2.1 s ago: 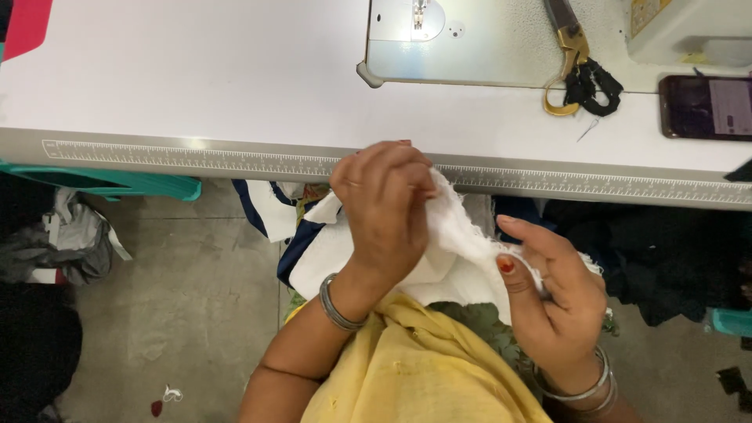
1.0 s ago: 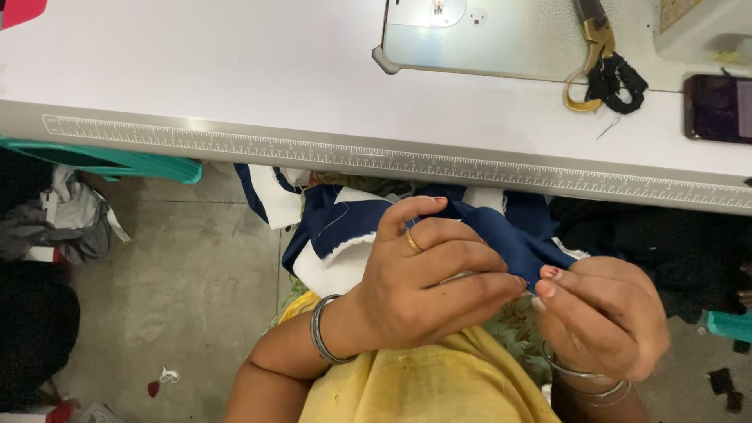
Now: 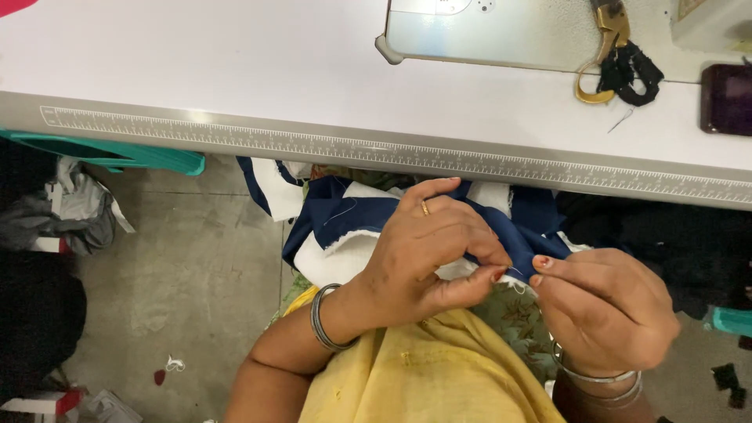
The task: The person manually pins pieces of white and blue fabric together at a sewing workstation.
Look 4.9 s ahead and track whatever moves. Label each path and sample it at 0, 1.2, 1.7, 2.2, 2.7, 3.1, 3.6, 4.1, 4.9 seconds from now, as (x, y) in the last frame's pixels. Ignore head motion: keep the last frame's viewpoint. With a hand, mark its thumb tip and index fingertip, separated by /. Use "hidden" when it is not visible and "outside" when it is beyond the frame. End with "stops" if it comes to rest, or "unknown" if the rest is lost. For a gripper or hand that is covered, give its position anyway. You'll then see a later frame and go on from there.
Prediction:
navy and white layered fabric piece: (499, 241) (483, 239) (503, 256) (521, 266) (520, 269) (465, 248) (452, 252) (440, 255) (440, 282)
left hand: (495, 272)/(493, 265) (424, 224)/(423, 198) (460, 235)/(465, 194) (506, 256)/(528, 245) (504, 250)/(521, 243) (441, 225)/(445, 224) (422, 230)/(419, 244) (318, 190)/(304, 170) unknown
right hand: (530, 266)/(546, 272) (556, 251)/(592, 262) (594, 229)/(616, 225) (585, 236)/(591, 226) (576, 238)/(583, 208) (524, 226)/(532, 190) (478, 264)/(485, 254) (520, 248)/(527, 250) (497, 266)/(493, 252)

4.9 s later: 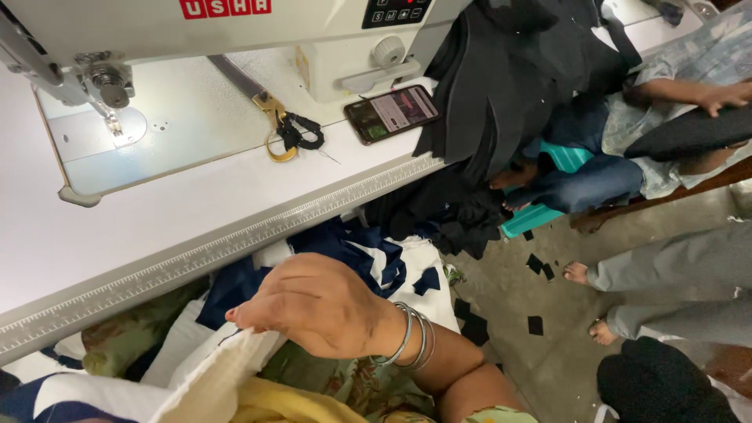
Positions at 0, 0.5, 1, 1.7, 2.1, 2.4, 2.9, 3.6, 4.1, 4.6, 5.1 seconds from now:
navy and white layered fabric piece: (211, 370) (199, 370) (192, 370) (249, 292) (241, 287) (261, 284) (266, 289) (260, 295) (230, 306) (226, 334) (221, 340)
right hand: (262, 325)/(242, 319) (260, 293)/(239, 278) (265, 315)/(235, 303) (310, 261)/(325, 281) (306, 273)/(311, 282) (302, 274)/(313, 285) (296, 284)/(304, 288) (284, 294)/(287, 294) (248, 320)/(252, 315) (246, 325)/(256, 317) (247, 336)/(245, 323)

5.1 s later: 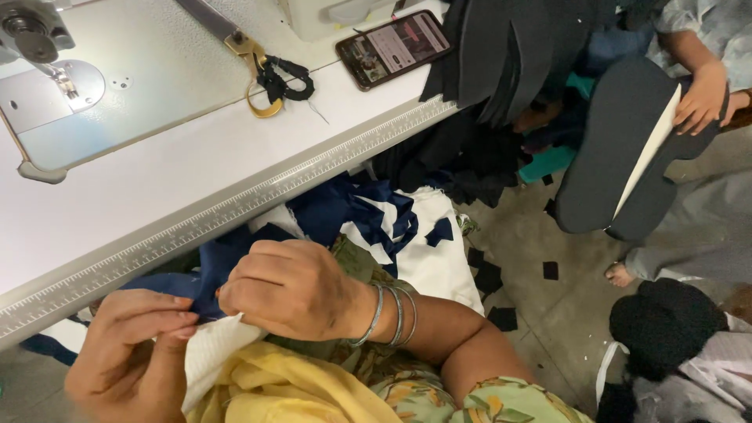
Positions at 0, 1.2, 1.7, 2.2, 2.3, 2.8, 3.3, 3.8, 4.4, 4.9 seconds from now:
navy and white layered fabric piece: (208, 320) (222, 299) (241, 271) (249, 305) (240, 310) (224, 306) (251, 293) (235, 281) (241, 304) (257, 312)
left hand: (192, 316)/(184, 319) (177, 304)/(186, 311) (244, 305)/(244, 288) (223, 310)/(218, 323) (213, 307)/(208, 322) (149, 319)/(169, 313) (213, 294)/(215, 285) (239, 299)/(235, 287) (207, 294)/(192, 300) (159, 288)/(145, 285)
right hand: (236, 315)/(229, 304) (261, 287)/(258, 284) (298, 251)/(307, 265) (272, 280)/(283, 280) (264, 294)/(270, 290) (303, 272)/(292, 272) (287, 239)/(281, 236) (291, 248)/(285, 228) (292, 247)/(295, 234) (320, 255)/(321, 237)

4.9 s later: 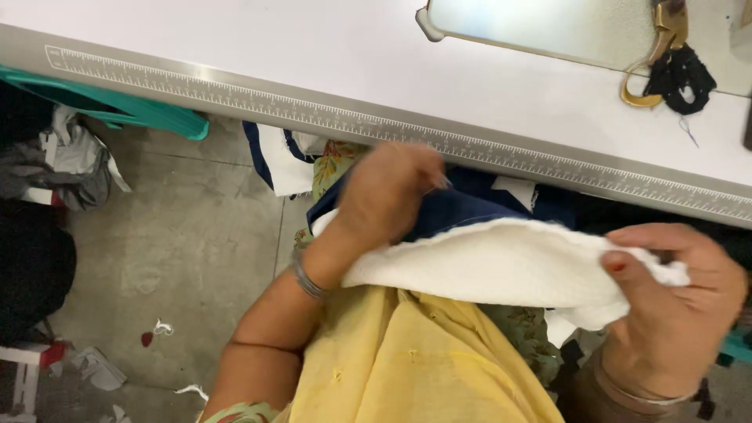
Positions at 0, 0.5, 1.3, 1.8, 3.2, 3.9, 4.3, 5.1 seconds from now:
navy and white layered fabric piece: (476, 253) (497, 269) (490, 264) (466, 234) (490, 248) (491, 256) (483, 245) (459, 244)
left hand: (425, 174)/(434, 167) (494, 238)/(497, 240) (518, 250)/(515, 244) (187, 150)/(172, 136) (484, 270)/(481, 267) (478, 260)/(471, 263) (428, 239)/(438, 235) (422, 196)/(439, 181)
right hand: (592, 256)/(604, 241) (596, 253)/(599, 253) (601, 251)/(569, 230) (563, 250)/(584, 236) (527, 291)/(534, 297) (519, 283)/(525, 294) (584, 248)/(595, 252) (595, 239)/(616, 240)

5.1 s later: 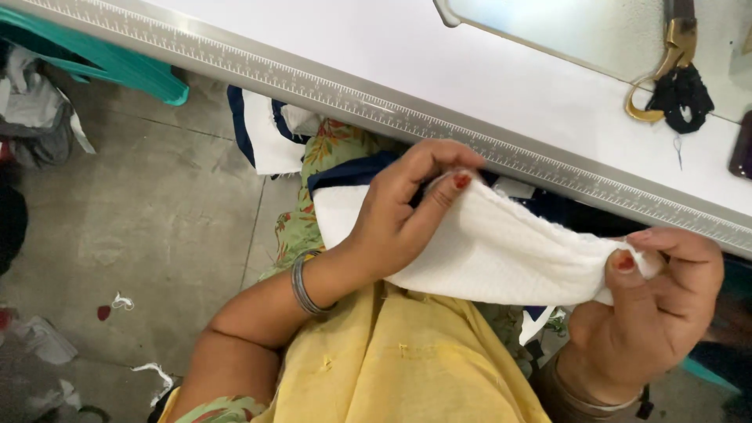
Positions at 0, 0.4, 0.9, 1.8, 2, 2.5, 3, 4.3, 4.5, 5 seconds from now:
navy and white layered fabric piece: (488, 244) (503, 276) (508, 277) (499, 271) (492, 260) (496, 269) (488, 264) (498, 228) (503, 222) (508, 223)
left hand: (462, 190)/(484, 178) (513, 260)/(542, 256) (526, 264)/(531, 251) (501, 246)/(493, 246) (511, 257)/(503, 243) (503, 240)/(501, 238) (484, 227)/(489, 226) (494, 298)/(473, 266) (521, 288)/(531, 273) (511, 264)/(521, 249)
right hand: (623, 257)/(645, 260) (600, 264)/(620, 268) (591, 257)/(611, 252) (573, 259)/(589, 253) (579, 260)/(593, 252) (544, 253)/(581, 246) (541, 244)/(562, 241) (560, 270)/(573, 289) (559, 270)/(569, 298) (547, 270)/(553, 289)

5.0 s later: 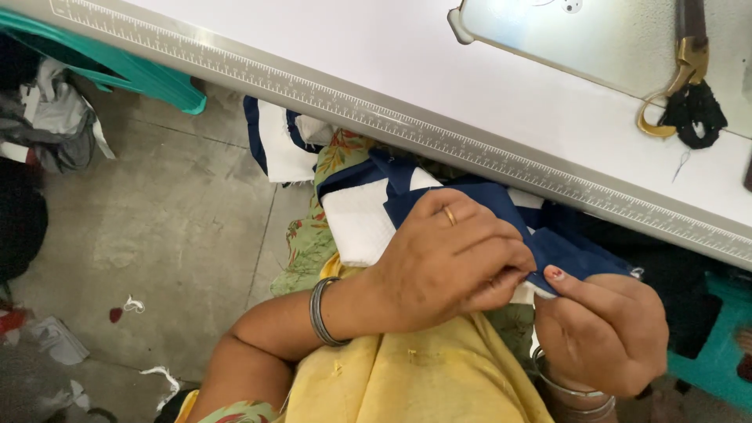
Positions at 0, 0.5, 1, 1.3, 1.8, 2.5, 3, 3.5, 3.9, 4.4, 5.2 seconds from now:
navy and white layered fabric piece: (511, 229) (507, 226) (503, 225) (506, 236) (509, 239) (510, 232) (497, 245) (493, 243) (495, 271) (496, 290) (490, 247)
left hand: (515, 270)/(524, 255) (517, 270)/(529, 260) (510, 265)/(525, 255) (491, 267)/(495, 258) (503, 272)/(501, 262) (424, 213)/(421, 207) (442, 201)/(444, 186) (487, 272)/(502, 271) (504, 264)/(531, 270) (510, 269)/(516, 272) (342, 153)/(357, 148)
right hand: (550, 275)/(557, 294) (557, 271)/(557, 286) (541, 267)/(547, 283) (541, 270)/(550, 286) (533, 268)/(548, 290) (567, 249)/(574, 245) (593, 245)/(611, 240) (596, 266)/(569, 267) (573, 276)/(552, 287) (557, 284)/(538, 286) (612, 267)/(615, 258)

